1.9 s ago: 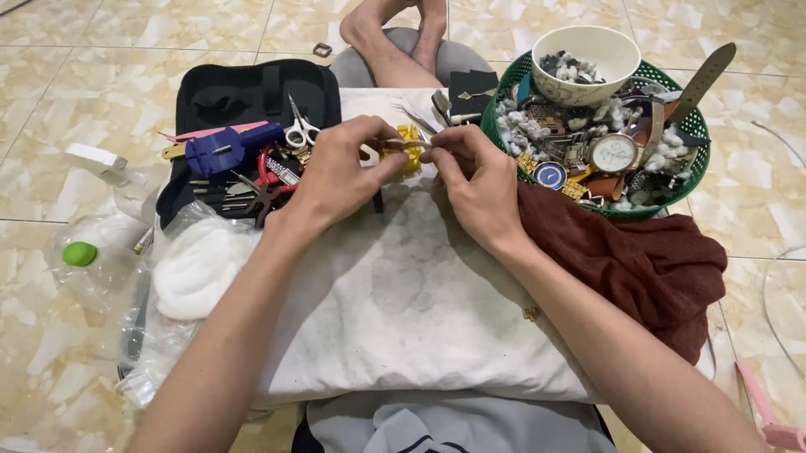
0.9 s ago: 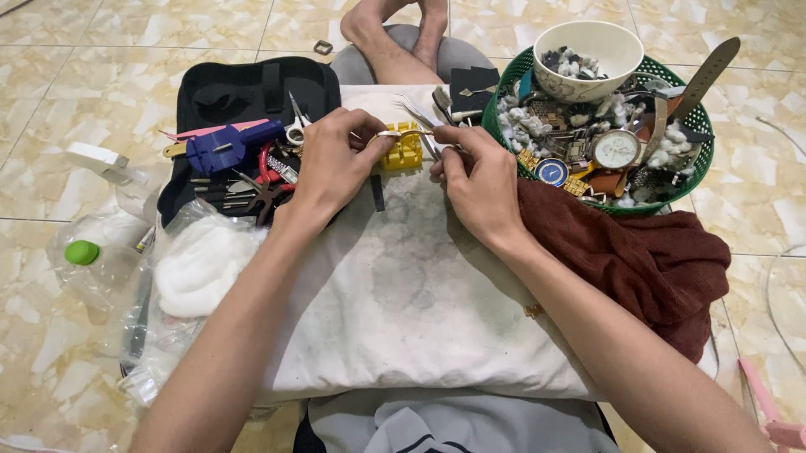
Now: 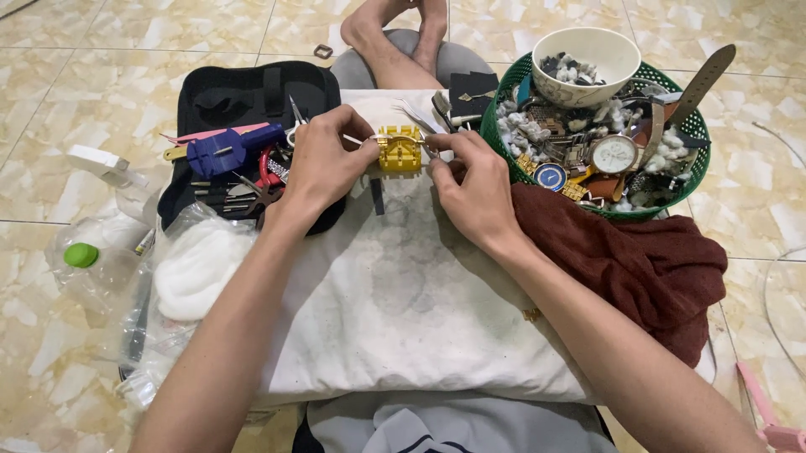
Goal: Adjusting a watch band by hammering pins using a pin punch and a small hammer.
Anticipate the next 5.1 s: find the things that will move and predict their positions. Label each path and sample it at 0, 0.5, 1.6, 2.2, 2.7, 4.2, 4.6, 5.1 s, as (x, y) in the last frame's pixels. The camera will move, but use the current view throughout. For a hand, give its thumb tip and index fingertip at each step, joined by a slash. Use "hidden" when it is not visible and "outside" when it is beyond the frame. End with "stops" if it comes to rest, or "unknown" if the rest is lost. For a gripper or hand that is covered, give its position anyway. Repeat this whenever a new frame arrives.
silver tweezers: (419, 122) (419, 122) (419, 122) (419, 122) (419, 122) (424, 118) (431, 112) (443, 115)
left hand: (373, 144)/(371, 136) (360, 149)/(365, 140) (360, 139)/(371, 139) (374, 145)/(376, 143) (373, 154)/(375, 140) (396, 167)/(388, 123) stops
right hand: (439, 161)/(426, 141) (426, 169)/(416, 133) (430, 167)/(421, 143) (440, 173)/(431, 153) (444, 176)/(433, 151) (457, 163)/(443, 151) (436, 167)/(433, 151) (422, 171)/(436, 153)

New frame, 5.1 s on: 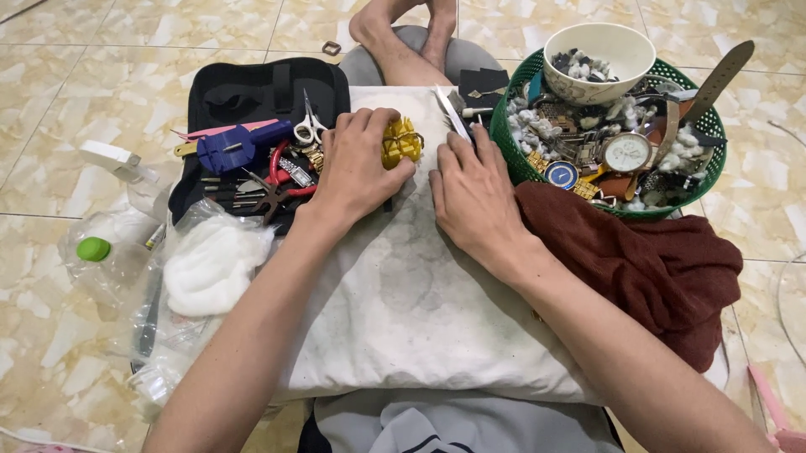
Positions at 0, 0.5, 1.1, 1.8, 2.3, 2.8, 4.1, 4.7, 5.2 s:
yellow band holder block: (401, 143) (392, 125) hidden hidden (399, 146) stops
small hammer: hidden hidden (462, 114) (463, 108) (431, 105) (412, 112) (380, 177) (387, 184) (388, 183)
silver tweezers: (451, 115) (446, 107) (437, 112) (436, 114) hidden hidden (464, 100) stops
left hand: (406, 164)/(397, 119) (424, 176)/(440, 135) (427, 167)/(432, 151) (430, 163)/(436, 151) (419, 128)/(419, 108) (404, 139)/(404, 84) (365, 114)/(381, 101) (376, 118)/(389, 105) (378, 121)/(391, 103)
right hand: (430, 171)/(444, 153) (443, 154)/(454, 138) (451, 146)/(454, 139) (445, 141)/(457, 132) (438, 125)/(430, 115) (431, 149)/(421, 125) (440, 163)/(465, 126) (451, 176)/(454, 145) (453, 167)/(454, 133)

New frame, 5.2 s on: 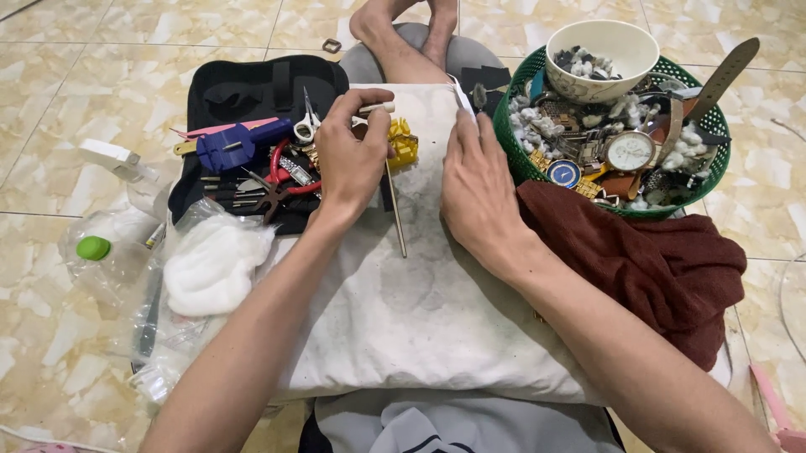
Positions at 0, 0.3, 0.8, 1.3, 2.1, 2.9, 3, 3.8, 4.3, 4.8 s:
gold metal watch band: hidden hidden hidden hidden (397, 168) (380, 174) stops
yellow band holder block: (402, 145) (402, 145) (402, 145) (402, 145) (408, 167) stops
small hammer: (389, 180) (390, 181) (394, 181) (431, 128) (420, 129) stops
left hand: (380, 117)/(392, 99) (379, 117)/(391, 98) (380, 112)/(395, 98) (395, 121)/(396, 91) (383, 146)/(378, 138) (275, 145)/(273, 133) (280, 144)/(275, 140) (299, 138)/(293, 145) (311, 150)/(299, 149) (309, 140)/(300, 154)
right hand: (455, 164)/(456, 129) (464, 153)/(501, 94) (441, 144)/(447, 96) (447, 150)/(434, 132) (413, 190)/(411, 137) (406, 188)/(411, 138) stops

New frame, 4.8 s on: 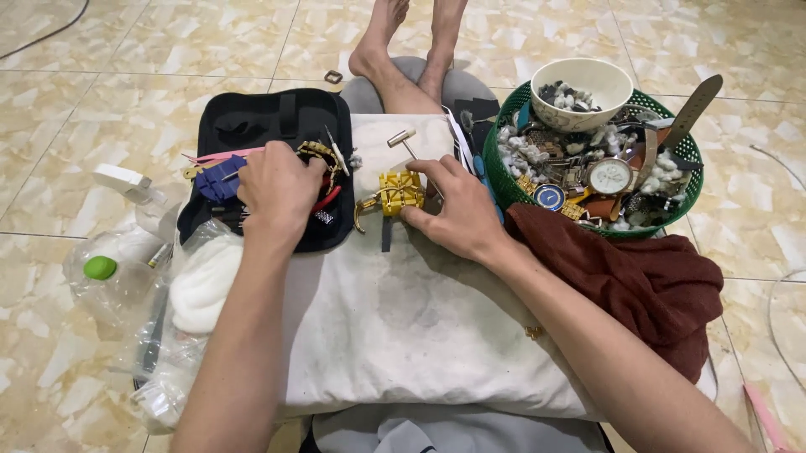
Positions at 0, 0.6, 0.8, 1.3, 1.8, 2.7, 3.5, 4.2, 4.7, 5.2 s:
gold metal watch band: (377, 198) (377, 198) (377, 198) (377, 198) (377, 198) (396, 182) (400, 185) (402, 184) (406, 177) (407, 175)
yellow band holder block: (401, 191) (402, 191) (402, 191) (405, 192) (405, 193) (404, 190) (411, 192) (412, 189) stops
small hammer: (416, 159) (416, 158) (417, 159) (417, 160) (423, 161) (425, 157) (430, 153) (429, 154) (425, 143) (428, 140)
thin metal pin punch: hidden hidden hidden hidden (377, 137) (393, 160) (398, 162) (397, 160) hidden hidden
left hand: (312, 165)/(302, 178) (306, 166)/(289, 161) (304, 171)/(290, 167) (289, 148)/(281, 140) (367, 128)/(365, 130) (401, 147)/(402, 137) (399, 146)/(398, 141) (399, 146)/(402, 135) (391, 155)/(410, 151) (407, 187)/(409, 165)
right hand: (402, 211)/(409, 167) (404, 210)/(408, 166) (407, 210)/(409, 165) (406, 211)/(411, 167) (404, 212)/(414, 161) (410, 206)/(416, 162) (433, 172)/(432, 177) (434, 175)/(431, 174) (429, 169)/(428, 160) (435, 164)/(436, 155)

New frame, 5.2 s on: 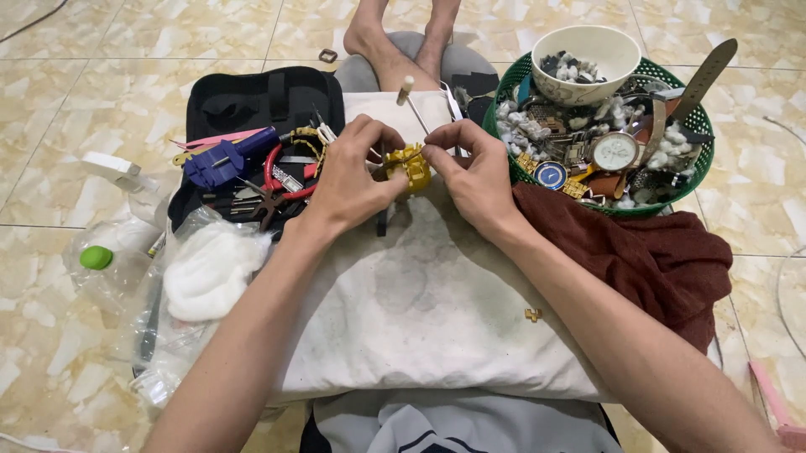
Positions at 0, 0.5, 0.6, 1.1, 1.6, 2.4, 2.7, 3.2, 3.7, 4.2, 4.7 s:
small hammer: (421, 122) (423, 121) (423, 119) (422, 118) (434, 116) (442, 118) (435, 120) (429, 126) (427, 123) (433, 119) (435, 117)
thin metal pin punch: hidden hidden hidden (368, 133) (374, 140) (368, 144) (362, 147) (356, 149) (362, 145) (364, 146) (369, 140)
left hand: (400, 173)/(401, 150) (378, 159)/(387, 144) (376, 153)/(388, 135) (374, 143)/(384, 119) (381, 163)/(390, 135) (378, 148)/(386, 147) (375, 149)/(383, 149) (365, 149)/(371, 152) (372, 148)/(383, 148) (375, 148)/(387, 147) (378, 159)/(385, 156)
right hand: (429, 147)/(430, 138) (433, 147)/(430, 136) (435, 146)/(428, 137) (446, 167)/(422, 142) (439, 142)/(431, 134) (440, 147)/(433, 144) (437, 148)/(431, 147) (413, 152)/(421, 141) (415, 161)/(418, 144) (417, 156)/(419, 152) (416, 150)/(418, 146)

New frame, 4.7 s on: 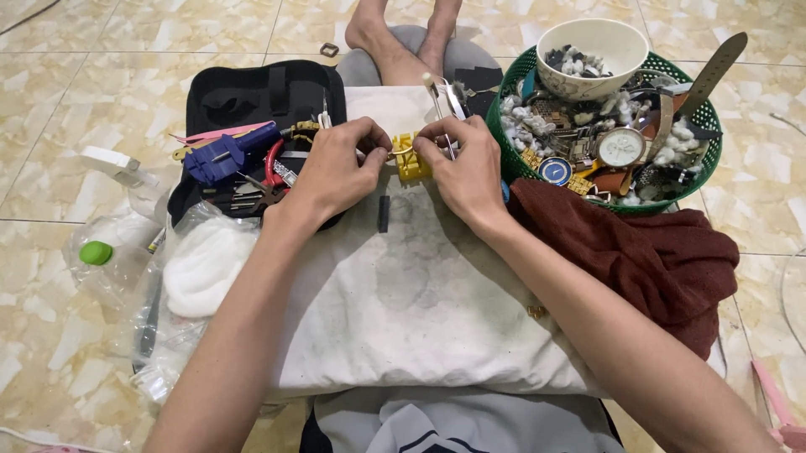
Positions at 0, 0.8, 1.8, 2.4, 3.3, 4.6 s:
small hammer: (438, 111) (439, 114) (436, 113) (401, 125) (417, 112) (416, 104)
left hand: (380, 153)/(387, 151) (383, 133)/(381, 117) (383, 133)/(386, 128) (383, 136)/(387, 136) (382, 141)/(384, 135) (381, 143)/(386, 137)
right hand: (419, 144)/(421, 140) (423, 141)/(421, 138) (426, 140)/(424, 130) (431, 140)/(416, 133) (450, 105)/(440, 104) (462, 89)/(448, 94)

